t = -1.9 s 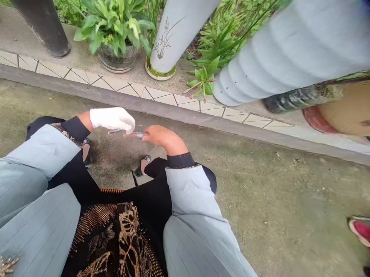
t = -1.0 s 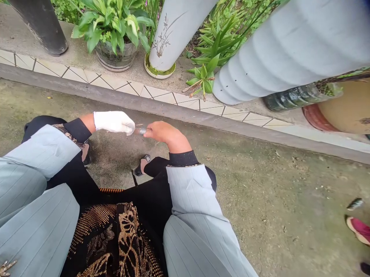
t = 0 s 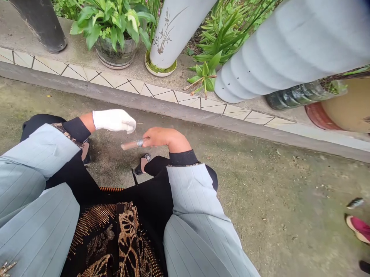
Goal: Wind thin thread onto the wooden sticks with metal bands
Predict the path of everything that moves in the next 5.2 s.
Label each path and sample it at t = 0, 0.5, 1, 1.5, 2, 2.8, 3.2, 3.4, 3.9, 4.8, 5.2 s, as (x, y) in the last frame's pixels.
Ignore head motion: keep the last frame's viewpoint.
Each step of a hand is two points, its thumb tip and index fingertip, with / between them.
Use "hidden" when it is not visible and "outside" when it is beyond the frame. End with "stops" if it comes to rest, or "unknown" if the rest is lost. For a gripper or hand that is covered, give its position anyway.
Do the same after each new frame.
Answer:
forked wooden stick with metal band: (141, 142) (170, 103) (139, 146) (162, 109) (161, 111) (137, 130) (138, 125) (140, 126) (125, 163) (140, 123) (130, 145)
thin thread: (139, 124) (150, 109) (136, 135) (146, 118) hidden hidden (129, 133) (127, 138) (123, 152) (124, 125) (128, 131)
left hand: (130, 129)/(128, 134) (133, 126)/(132, 129) (131, 127)/(128, 132) (132, 127)/(130, 131) (129, 120)/(128, 125) (119, 134)/(117, 138) (121, 146)/(120, 146) (121, 145)/(118, 145) (119, 144)/(117, 146) (116, 138)/(115, 141) (117, 148)/(113, 150)
right hand: (145, 146)/(147, 148) (169, 92)/(163, 105) (144, 150)/(146, 149) (156, 111)/(160, 116) (155, 117)/(156, 123) (134, 140)/(135, 142) (133, 124)/(136, 130) (136, 128)/(136, 127) (132, 165)/(129, 164) (136, 129)/(135, 130) (132, 150)/(132, 149)

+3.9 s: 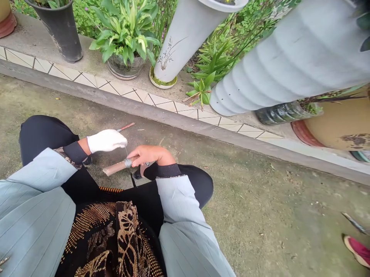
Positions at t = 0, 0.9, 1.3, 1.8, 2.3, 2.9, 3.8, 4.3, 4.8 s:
forked wooden stick with metal band: (128, 163) (145, 127) (132, 147) (149, 125) (135, 150) (133, 140) (129, 158) (137, 135) (136, 143)
thin thread: (127, 152) (130, 128) (132, 133) (135, 139) hidden hidden hidden (127, 143) (126, 149)
left hand: (123, 145)/(121, 147) (121, 139)/(119, 142) (121, 149)/(117, 150) (125, 152)/(123, 155) (121, 146)/(119, 146) (120, 159)/(118, 159) (119, 152)/(119, 153) (123, 157)/(121, 161) (121, 150)/(120, 154)
right hand: (135, 165)/(132, 164) (141, 131)/(139, 132) (135, 152)/(135, 151) (146, 127)/(147, 129) (139, 154)/(138, 153) (134, 146)/(135, 144) (133, 161)/(132, 160) (134, 140)/(135, 140) (135, 150)/(133, 148)

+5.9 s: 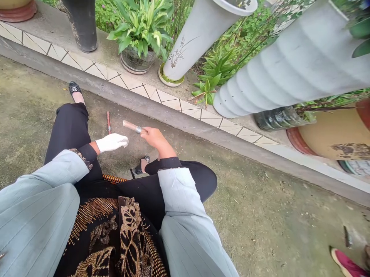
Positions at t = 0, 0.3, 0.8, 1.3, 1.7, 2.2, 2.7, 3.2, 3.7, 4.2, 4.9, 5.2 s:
forked wooden stick with metal band: (140, 131) (132, 149) (139, 131) (145, 127) (139, 132) (143, 124) (135, 145) (135, 137) (133, 151) (147, 120) (145, 119) (136, 137)
left hand: (127, 144)/(124, 148) (125, 144)/(123, 147) (130, 145)/(127, 151) (128, 137)/(126, 143) (128, 145)/(125, 149) (127, 136)/(125, 142) (126, 139)/(123, 143) (128, 143)/(125, 146) (126, 146)/(124, 149) (130, 143)/(129, 148) (128, 139)/(127, 144) (127, 140)/(126, 143)
right hand: (141, 136)/(141, 134) (137, 153)/(135, 153) (140, 136)/(140, 134) (143, 134)/(138, 128) (142, 138)/(141, 135) (142, 132)/(138, 126) (140, 149)/(137, 147) (139, 144)/(131, 137) (139, 153)/(136, 153) (143, 126)/(143, 126) (143, 128)/(140, 119) (142, 144)/(139, 142)

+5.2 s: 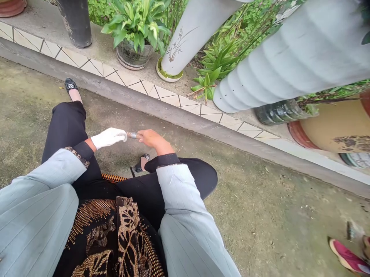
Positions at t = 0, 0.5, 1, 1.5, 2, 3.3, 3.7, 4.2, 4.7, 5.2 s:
forked wooden stick with metal band: (135, 135) (143, 121) (135, 131) (135, 138) (145, 117) (130, 142) (142, 118) (135, 139) (152, 92) (165, 100)
left hand: (125, 138)/(125, 142) (127, 142)/(126, 146) (125, 135)/(124, 139) (126, 142)/(125, 146) (128, 141)/(126, 145) (126, 137)/(124, 141) (129, 140)/(126, 146) (131, 130)/(126, 133) (141, 110)/(138, 117) (150, 108)/(145, 117)
right hand: (140, 142)/(138, 140) (142, 128)/(140, 123) (138, 140)/(131, 132) (140, 144)/(137, 141) (143, 125)/(140, 120) (138, 149)/(133, 146) (142, 127)/(140, 122) (145, 143)/(137, 140) (149, 100)/(148, 98) (165, 108)/(159, 107)

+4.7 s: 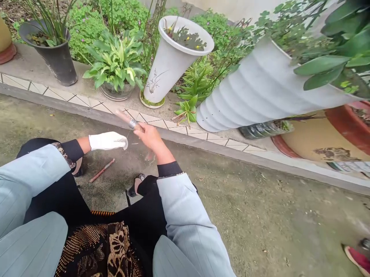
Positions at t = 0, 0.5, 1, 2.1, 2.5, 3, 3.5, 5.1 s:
forked wooden stick with metal band: (135, 125) (146, 138) (135, 149) (145, 142) (139, 148) (153, 132) (133, 160) (140, 145)
thin thread: hidden hidden hidden (134, 147) (136, 143) (139, 138) hidden hidden
left hand: (126, 145)/(124, 150) (133, 146)/(130, 152) (125, 153)/(120, 155) (132, 145)/(128, 149) (128, 157)/(124, 160) (131, 152)/(127, 156) (127, 150)/(124, 153) (128, 151)/(125, 154)
right hand: (134, 133)/(133, 130) (145, 147)/(142, 142) (139, 157)/(138, 156) (145, 147)/(144, 150) (143, 152)/(143, 154) (149, 136)/(150, 138) (139, 164)/(135, 161) (141, 151)/(137, 149)

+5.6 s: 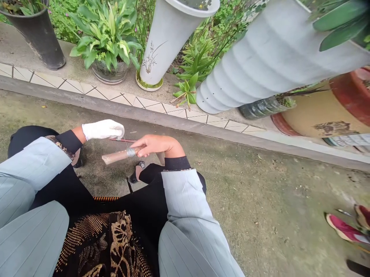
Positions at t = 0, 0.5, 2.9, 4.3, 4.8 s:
forked wooden stick with metal band: (132, 152) (136, 145) (131, 151) (136, 132) (156, 114)
thin thread: hidden hidden (125, 144) hidden (135, 128)
left hand: (124, 135)/(120, 139) (123, 144)/(119, 147) (122, 139)/(118, 142) (125, 144)/(123, 147) (128, 142)/(122, 146)
right hand: (139, 156)/(133, 152) (141, 147)/(140, 148) (137, 154)/(136, 154) (139, 140)/(140, 140) (151, 114)/(151, 119)

